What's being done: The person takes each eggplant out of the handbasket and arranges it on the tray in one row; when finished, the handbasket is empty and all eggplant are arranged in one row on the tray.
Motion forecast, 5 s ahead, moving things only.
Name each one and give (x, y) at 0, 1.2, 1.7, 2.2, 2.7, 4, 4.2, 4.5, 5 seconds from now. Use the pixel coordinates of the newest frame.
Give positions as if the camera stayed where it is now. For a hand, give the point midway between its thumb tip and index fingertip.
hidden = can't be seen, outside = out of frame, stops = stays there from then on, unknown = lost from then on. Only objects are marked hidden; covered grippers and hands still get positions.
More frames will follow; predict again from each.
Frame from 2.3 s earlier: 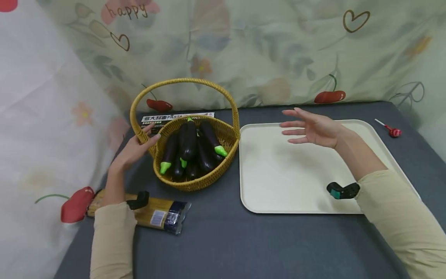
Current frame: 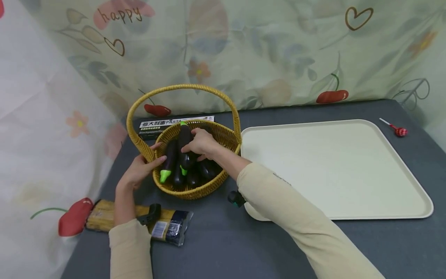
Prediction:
dark eggplant with green stem: (186, 145) (195, 150) (224, 154) (255, 173) (268, 169) (252, 169) stops
right hand: (188, 140) (198, 144) (226, 149) (254, 165) (266, 162) (254, 152) (257, 149) (253, 146) (231, 142)

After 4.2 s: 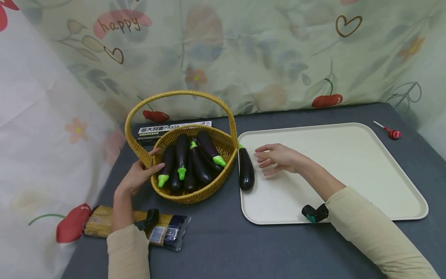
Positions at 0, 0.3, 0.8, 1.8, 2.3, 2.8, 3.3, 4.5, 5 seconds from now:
dark eggplant with large green cap: (210, 148) (210, 148) (210, 148) (209, 148) (209, 148) (206, 150) (204, 150) (216, 157) (247, 164)
right hand: (254, 153) (250, 150) (228, 146) (207, 135) (209, 137) (208, 141) (205, 146) (219, 151) (249, 160)

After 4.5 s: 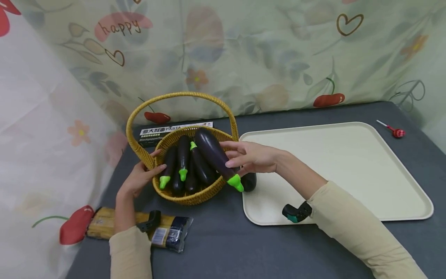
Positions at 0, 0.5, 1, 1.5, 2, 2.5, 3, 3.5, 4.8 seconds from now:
dark eggplant with large green cap: (217, 158) (248, 165) (262, 164) (259, 163) (260, 166) (260, 165) (258, 152) stops
right hand: (220, 152) (250, 160) (264, 160) (262, 157) (258, 158) (259, 154) (264, 149) (261, 140) (207, 146)

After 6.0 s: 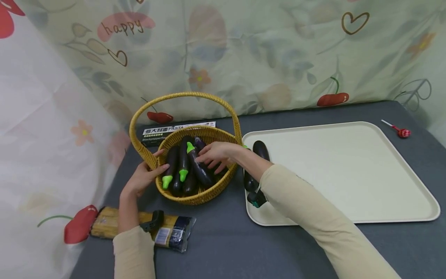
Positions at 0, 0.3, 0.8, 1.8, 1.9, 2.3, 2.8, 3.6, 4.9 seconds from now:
dark eggplant with green stem: (199, 166) (198, 166) (200, 162) (220, 153) (223, 154) (238, 163) (265, 169) (283, 164) (277, 159)
right hand: (198, 157) (196, 161) (198, 156) (220, 143) (223, 144) (235, 152) (260, 158) (277, 155) (282, 148)

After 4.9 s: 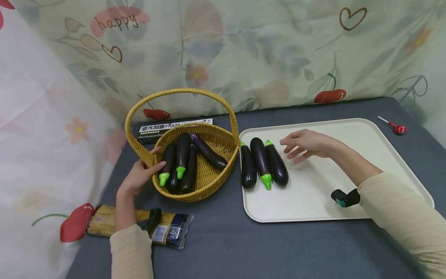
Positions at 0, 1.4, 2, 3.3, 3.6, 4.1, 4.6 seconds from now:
long eggplant with purple stem: (208, 153) (208, 153) (208, 153) (204, 159) (203, 160) (201, 153) (199, 153)
right hand: (279, 145) (212, 146) (206, 140) (202, 153) (202, 155) (200, 148) (198, 144)

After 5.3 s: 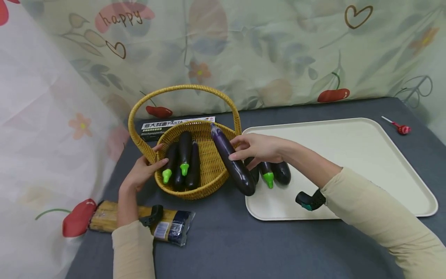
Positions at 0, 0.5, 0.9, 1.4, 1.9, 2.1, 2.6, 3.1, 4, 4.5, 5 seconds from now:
long eggplant with purple stem: (232, 160) (264, 175) (288, 161) (297, 153) (294, 158) (294, 159) (292, 154) stops
right hand: (229, 151) (257, 164) (282, 155) (292, 149) (289, 152) (288, 151) (291, 145) (289, 132) (236, 143) (209, 147) (202, 148)

